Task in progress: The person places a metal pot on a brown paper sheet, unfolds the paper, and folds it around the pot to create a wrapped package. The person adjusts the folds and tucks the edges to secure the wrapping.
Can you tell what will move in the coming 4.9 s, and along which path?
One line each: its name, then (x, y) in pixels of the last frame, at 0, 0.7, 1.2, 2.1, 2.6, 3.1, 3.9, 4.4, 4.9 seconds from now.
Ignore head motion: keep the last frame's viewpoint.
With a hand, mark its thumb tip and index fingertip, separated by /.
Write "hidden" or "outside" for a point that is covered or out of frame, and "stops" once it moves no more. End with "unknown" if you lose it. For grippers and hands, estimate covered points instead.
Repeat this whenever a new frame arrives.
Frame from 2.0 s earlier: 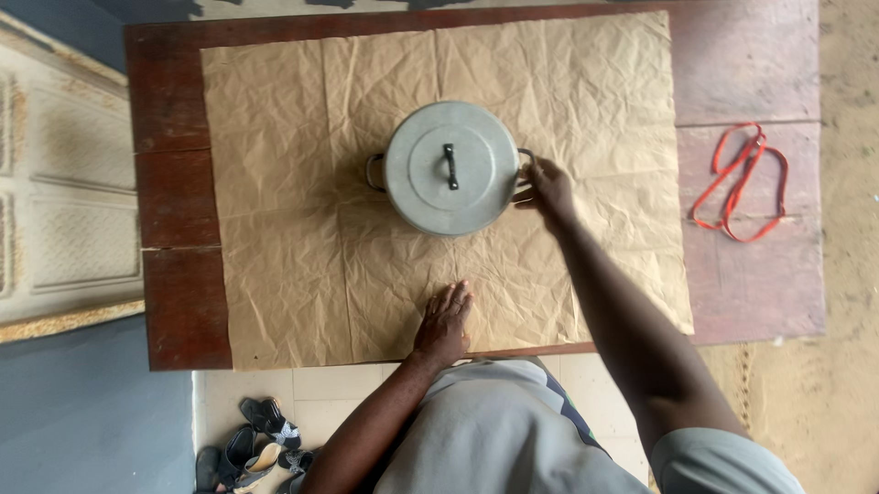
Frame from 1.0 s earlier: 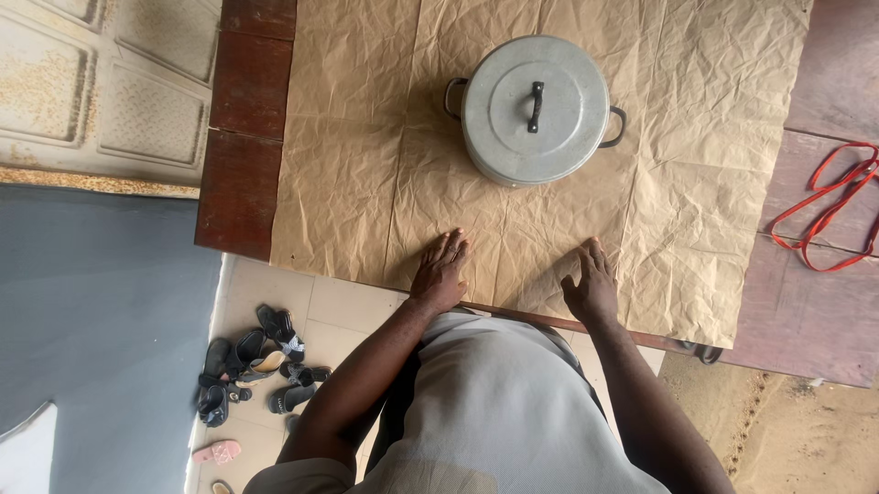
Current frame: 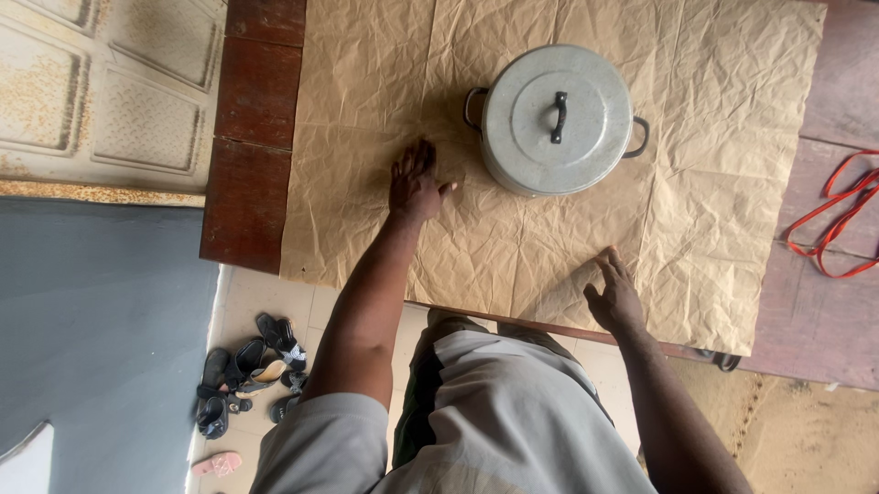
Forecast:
metal pot with lid: (558, 119) (558, 119) (558, 119) (558, 119) (558, 119) (558, 119) (575, 128) (563, 135) (558, 114)
left hand: (455, 183)/(429, 138) (447, 182)/(420, 127) (440, 194)/(422, 143) (474, 259)/(483, 223) (503, 281)/(518, 249) (509, 253)/(509, 202) (527, 45)/(538, 17) (526, 47)/(553, 22) (528, 45)/(557, 15)
right hand: (588, 287)/(598, 256) (590, 286)/(598, 256) (591, 285)/(601, 257) (596, 282)/(605, 254) (591, 281)/(603, 251) (655, 145)/(649, 138) (640, 166)/(624, 152) (627, 177)/(612, 162) (624, 161)/(609, 142)

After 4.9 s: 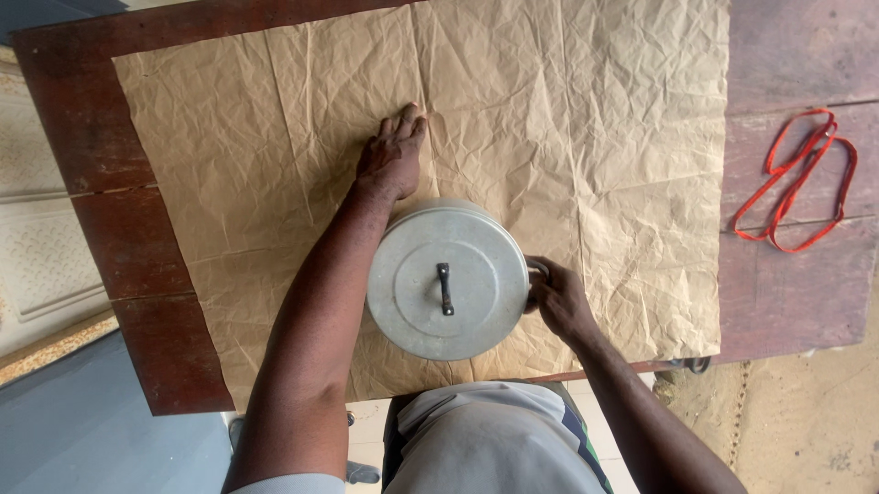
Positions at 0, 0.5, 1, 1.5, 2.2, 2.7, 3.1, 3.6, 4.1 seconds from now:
metal pot with lid: (445, 283) (449, 263) (438, 258) (438, 258) (438, 258) (438, 258) (438, 258) (451, 268) (464, 260)
left hand: (399, 163)/(422, 114) (405, 161)/(415, 123) (420, 152)/(411, 119) (436, 163)/(417, 120) (444, 353)/(440, 323) (449, 395)/(441, 353) (437, 399)/(442, 352) (439, 395)/(439, 354) (435, 397)/(435, 357)
right hand: (537, 285)/(518, 259) (536, 253)/(516, 230) (547, 265)/(560, 230) (578, 264)/(594, 221) (605, 203)/(597, 158) (579, 329)/(594, 292) (538, 371)/(543, 335) (543, 220)/(530, 211) (556, 205)/(538, 193)

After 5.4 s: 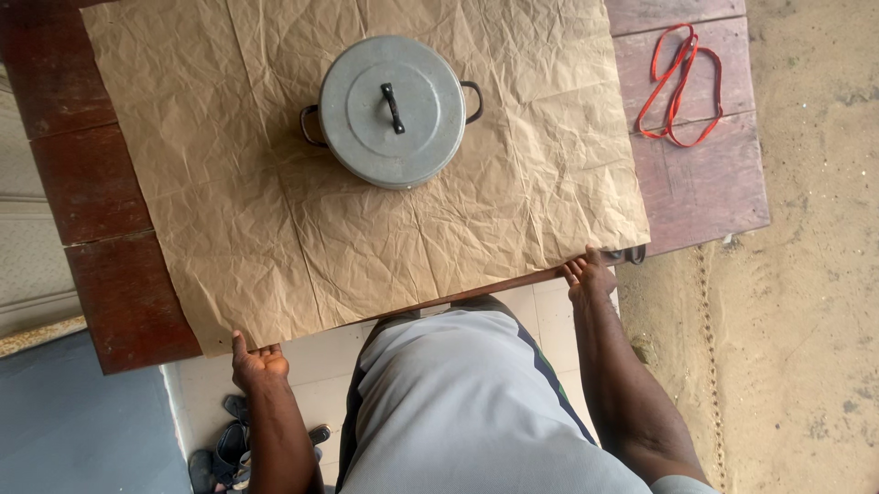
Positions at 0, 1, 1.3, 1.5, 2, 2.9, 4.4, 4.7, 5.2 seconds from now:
brown paper sheet: (378, 144) (389, 155) (386, 155) (387, 145) (387, 84) (389, 71) (376, 53) (372, 51) (362, 51)
left hand: (234, 331)/(241, 331) (190, 253)/(219, 277) (265, 204)/(282, 228) (321, 177)/(333, 212) (415, 127)/(400, 157) (417, 103)/(404, 129) (432, 91)/(418, 114) (423, 98)/(411, 118) (425, 100)/(412, 116)
right hand: (590, 246)/(585, 255) (577, 184)/(576, 205) (517, 169)/(521, 180) (475, 169)/(471, 162) (419, 175)/(428, 170) (424, 290)/(453, 266) (491, 161)/(481, 161) (466, 138)/(462, 131) (457, 115)/(459, 119)

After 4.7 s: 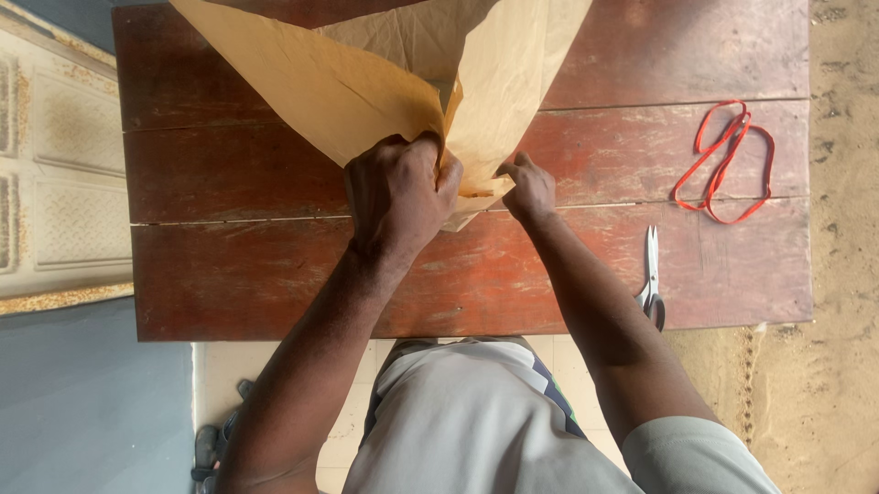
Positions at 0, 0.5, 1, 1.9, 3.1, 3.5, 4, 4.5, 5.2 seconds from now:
brown paper sheet: (419, 99) (411, 97) (417, 95) (442, 93) (421, 98) (423, 100) (414, 98) (414, 90) (403, 88)
left hand: (445, 152)/(431, 168) (445, 155)/(431, 167) (449, 141)/(435, 153) (429, 53)/(433, 82) (438, 178)/(431, 135) (436, 171)/(432, 133) (434, 164)/(408, 128) (429, 114)/(414, 126) (444, 131)/(443, 139)
right hand: (501, 184)/(499, 177) (498, 160)/(499, 164) (456, 212)/(474, 176) (465, 213)/(481, 181) (475, 211)/(486, 180) (480, 198)/(487, 173) (490, 203)/(510, 159) (444, 204)/(486, 164) (441, 205)/(472, 166)

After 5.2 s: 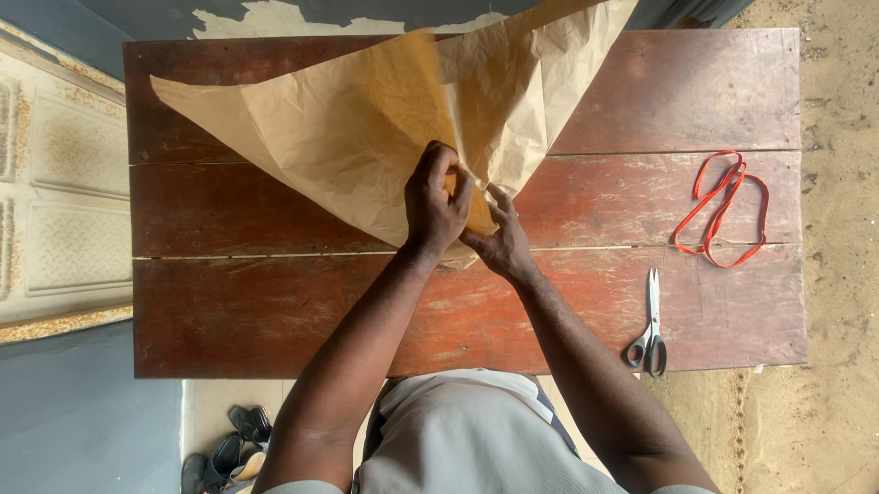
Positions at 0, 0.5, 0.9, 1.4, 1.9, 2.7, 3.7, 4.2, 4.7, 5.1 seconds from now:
brown paper sheet: (419, 123) (424, 124) (434, 122) (435, 122) (433, 120) (437, 116) (435, 110) (434, 107) (431, 114) (433, 122)
left hand: (460, 166)/(459, 173) (493, 146)/(486, 149) (491, 142)/(486, 144) (464, 217)/(466, 186) (494, 215)/(483, 175) (487, 198)/(480, 165) (499, 250)/(477, 162) (495, 221)/(473, 163) (497, 239)/(475, 164) (476, 213)/(461, 169)
right hand: (454, 234)/(482, 196) (467, 217)/(495, 193) (473, 222)/(489, 203) (503, 208)/(500, 197) (512, 205)/(500, 204) (527, 260)/(540, 214) (510, 202)/(505, 193) (497, 224)/(504, 215) (490, 208)/(487, 204) (484, 207)/(490, 205)

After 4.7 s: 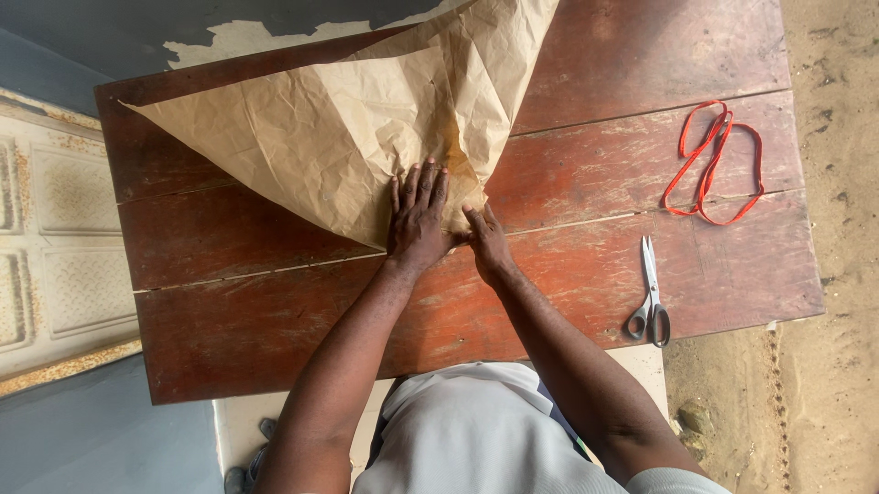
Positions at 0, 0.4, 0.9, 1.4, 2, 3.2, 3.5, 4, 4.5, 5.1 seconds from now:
brown paper sheet: (391, 123) (395, 130) (391, 140) (392, 137) (405, 164) (426, 166) (418, 165) (412, 170) (414, 166) (419, 167)
left hand: (475, 239)/(441, 167) (451, 216)/(428, 174) (411, 189)/(400, 186) (410, 189)/(399, 182) (416, 225)/(407, 215) (475, 290)/(478, 240) (477, 286)/(487, 242) (483, 268)/(487, 246) (476, 257)/(476, 241) (476, 261)/(469, 243)
right hand: (466, 208)/(468, 203) (461, 207)/(471, 203) (463, 209)/(462, 208) (464, 203)/(458, 209) (470, 247)/(461, 254) (503, 276)/(506, 235) (495, 280)/(524, 237) (493, 261)/(495, 253) (492, 257)/(498, 240) (485, 255)/(485, 249)

